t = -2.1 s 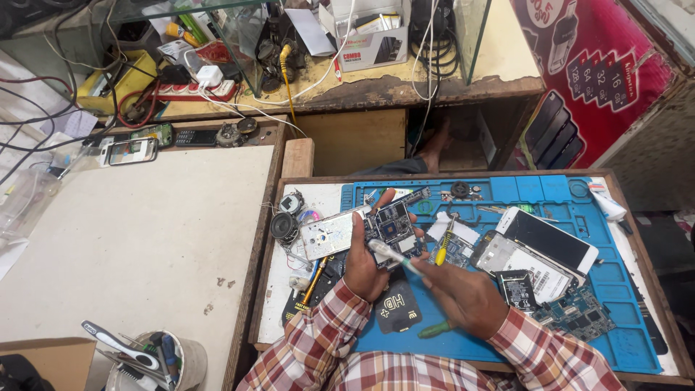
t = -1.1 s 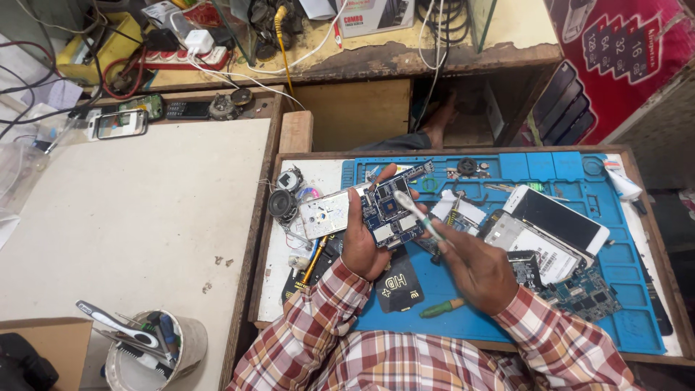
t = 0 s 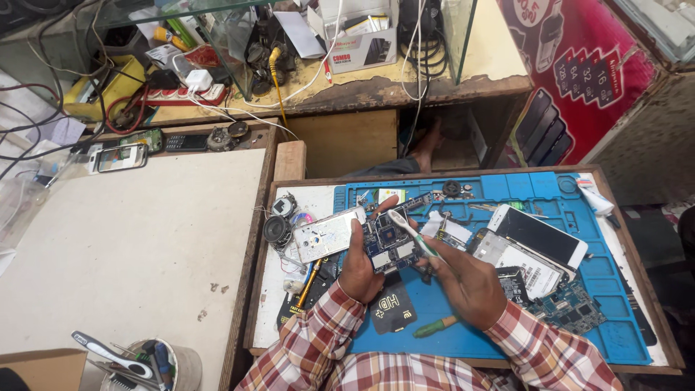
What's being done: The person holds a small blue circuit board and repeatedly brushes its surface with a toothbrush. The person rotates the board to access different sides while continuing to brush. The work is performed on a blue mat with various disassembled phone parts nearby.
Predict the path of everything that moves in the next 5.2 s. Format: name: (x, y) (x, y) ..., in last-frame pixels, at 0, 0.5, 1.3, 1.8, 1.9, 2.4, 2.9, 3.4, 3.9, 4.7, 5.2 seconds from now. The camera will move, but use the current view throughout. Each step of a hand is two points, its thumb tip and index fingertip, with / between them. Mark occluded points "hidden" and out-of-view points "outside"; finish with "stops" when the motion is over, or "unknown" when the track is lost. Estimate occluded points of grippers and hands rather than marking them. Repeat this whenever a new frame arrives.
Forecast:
small blue circuit board: (390, 238) (370, 225) (380, 233) (383, 235) (384, 232) (385, 235) (371, 228) (382, 233) stops
white and green toothbrush: (419, 240) (407, 259) (412, 255) (417, 240) (412, 246) (435, 222) (452, 215) (432, 228) (421, 237) (405, 255) (401, 262)
left hand: (349, 218)/(393, 197) (330, 214)/(371, 188) (339, 215)/(380, 193) (347, 215)/(384, 193) (346, 216)/(382, 193) (349, 218)/(386, 197) (329, 217)/(385, 204) (343, 218)/(395, 208) (340, 218)/(393, 210) (338, 218)/(390, 210) (340, 223)/(393, 218)
right hand: (436, 262)/(428, 235) (426, 280)/(412, 251) (428, 274)/(417, 248) (433, 262)/(425, 237) (429, 269)/(419, 242) (447, 246)/(443, 217) (459, 240)/(460, 211) (444, 250)/(438, 222) (436, 258)/(427, 233) (421, 277)/(415, 255) (420, 282)/(409, 256)

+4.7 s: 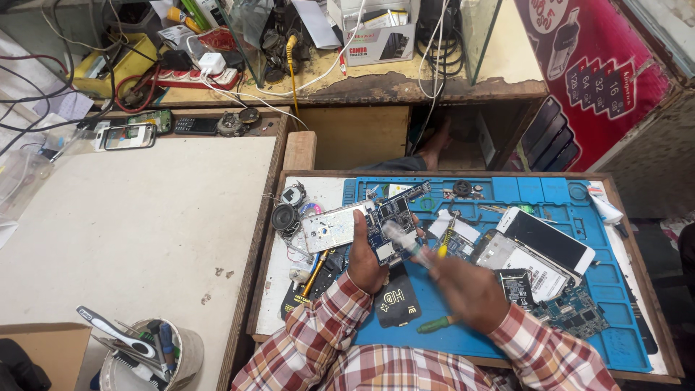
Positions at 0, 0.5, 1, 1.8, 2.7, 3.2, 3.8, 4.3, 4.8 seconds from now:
small blue circuit board: (392, 227) (393, 228) (391, 227) (377, 219) (381, 221) (389, 226) (396, 231) stops
white and green toothbrush: (419, 253) (415, 260) (406, 267) (409, 266) (429, 240) (416, 254) (453, 219) (446, 228) (424, 245)
left hand: (353, 212)/(405, 207) (354, 216)/(407, 216) (349, 214)/(399, 196) (335, 209)/(376, 180) (342, 207)/(383, 184) (351, 210)/(395, 189) (356, 214)/(401, 195) stops
right hand: (433, 276)/(429, 253) (433, 281)/(423, 254) (427, 289)/(413, 261) (428, 288)/(414, 260) (443, 262)/(436, 235) (432, 277)/(424, 248) (463, 246)/(461, 218) (456, 252)/(452, 224) (441, 266)/(429, 243)

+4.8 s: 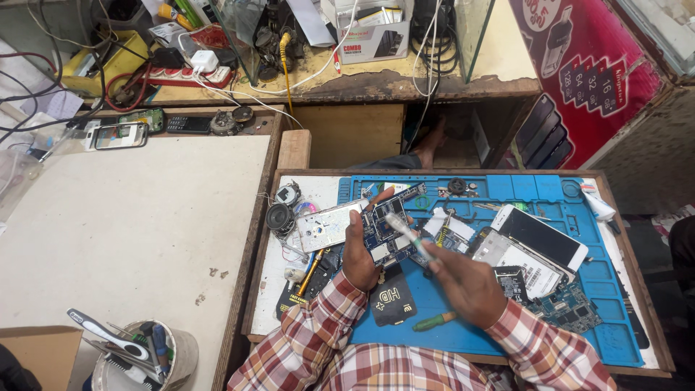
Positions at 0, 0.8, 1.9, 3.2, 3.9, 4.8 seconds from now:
small blue circuit board: (387, 229) (379, 222) (399, 234) (408, 241) (389, 228) (390, 229)
white and green toothbrush: (418, 243) (399, 266) (420, 243) (417, 247) (415, 253) (461, 211)
left hand: (349, 211)/(392, 191) (340, 212)/(381, 188) (358, 209)/(410, 194) (371, 230)/(422, 206) (349, 210)/(397, 190) (347, 212)/(397, 190)
right hand: (435, 264)/(423, 241) (420, 288)/(406, 261) (436, 267)/(426, 239) (434, 272)/(426, 243) (432, 274)/(422, 247) (470, 237)/(467, 207)

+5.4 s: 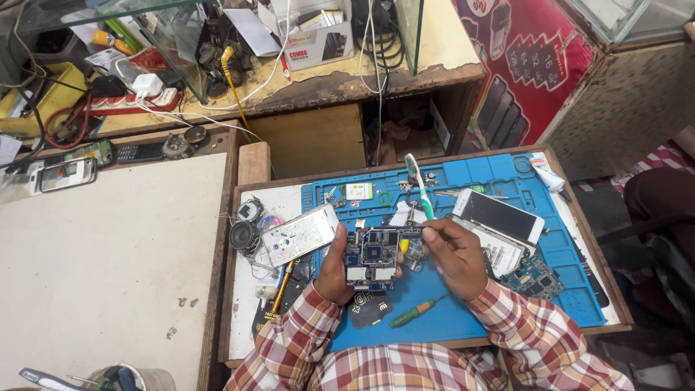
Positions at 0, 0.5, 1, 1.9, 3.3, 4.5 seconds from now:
small blue circuit board: (372, 257) (384, 252) (361, 223) (346, 215) (350, 214) (363, 225)
white and green toothbrush: (425, 199) (427, 199) (428, 197) (395, 233) (395, 238) (391, 245)
left hand: (338, 224)/(392, 230) (350, 225)/(396, 211) (337, 233)/(352, 188) (342, 233)/(348, 195) (317, 220)/(358, 203) (361, 251)/(366, 208)
right hand: (429, 233)/(418, 232) (436, 223)/(428, 234) (440, 227)/(439, 195) (412, 253)/(402, 228) (403, 254)/(399, 231) (406, 260)/(392, 238)

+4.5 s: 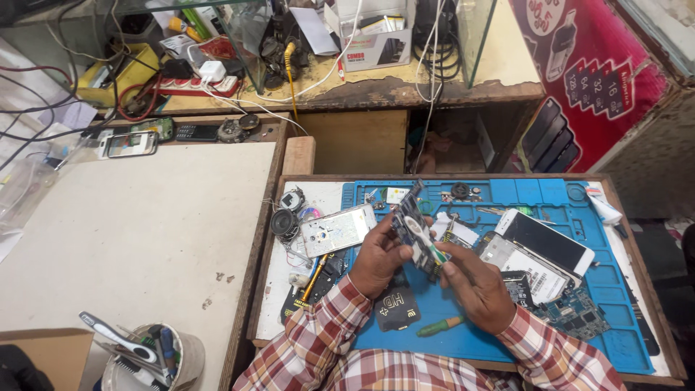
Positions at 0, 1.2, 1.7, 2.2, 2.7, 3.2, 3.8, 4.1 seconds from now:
small blue circuit board: (412, 226) (389, 219) (425, 246) (415, 237) (406, 230) (407, 224) (421, 243) (398, 224)
white and green toothbrush: (435, 251) (427, 255) (447, 233) (455, 227) (469, 224) (429, 257) (437, 249) (424, 258)
left hand: (409, 251)/(416, 210) (384, 243)/(397, 201) (416, 269)/(432, 246) (394, 254)/(427, 232) (385, 240)/(420, 217) (394, 246)/(414, 213) (420, 264)/(412, 201) (392, 240)/(389, 187)
right hand: (450, 268)/(437, 244) (443, 270)/(428, 250) (459, 256)/(449, 232) (463, 249)/(454, 224) (475, 243)/(467, 218) (445, 272)/(428, 251) (451, 267)/(438, 245) (441, 275)/(425, 253)

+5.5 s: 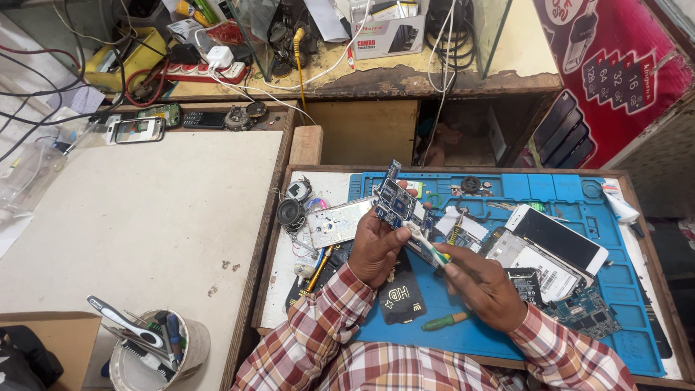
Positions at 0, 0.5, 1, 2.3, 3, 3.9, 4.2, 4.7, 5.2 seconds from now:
small blue circuit board: (401, 211) (406, 209) (396, 210) (397, 206) (389, 201) (426, 236) (414, 231) (402, 218) (426, 228)
white and green toothbrush: (437, 253) (449, 230) (433, 249) (437, 243) (442, 235) (465, 220) (471, 215) (465, 216) (448, 230)
left hand: (409, 231)/(408, 186) (392, 221)/(412, 186) (363, 199)/(408, 193) (412, 234)/(394, 179) (403, 225)/(389, 173) (404, 244)/(443, 218) (388, 221)/(441, 214) (367, 210)/(421, 206) (410, 232)/(431, 223)
right hand: (450, 269)/(435, 244) (462, 253)/(449, 227) (448, 265)/(437, 242) (453, 267)/(447, 244) (456, 261)/(452, 240) (471, 249)/(470, 221) (476, 246)/(477, 217) (471, 247)/(470, 218) (459, 260)/(456, 231)

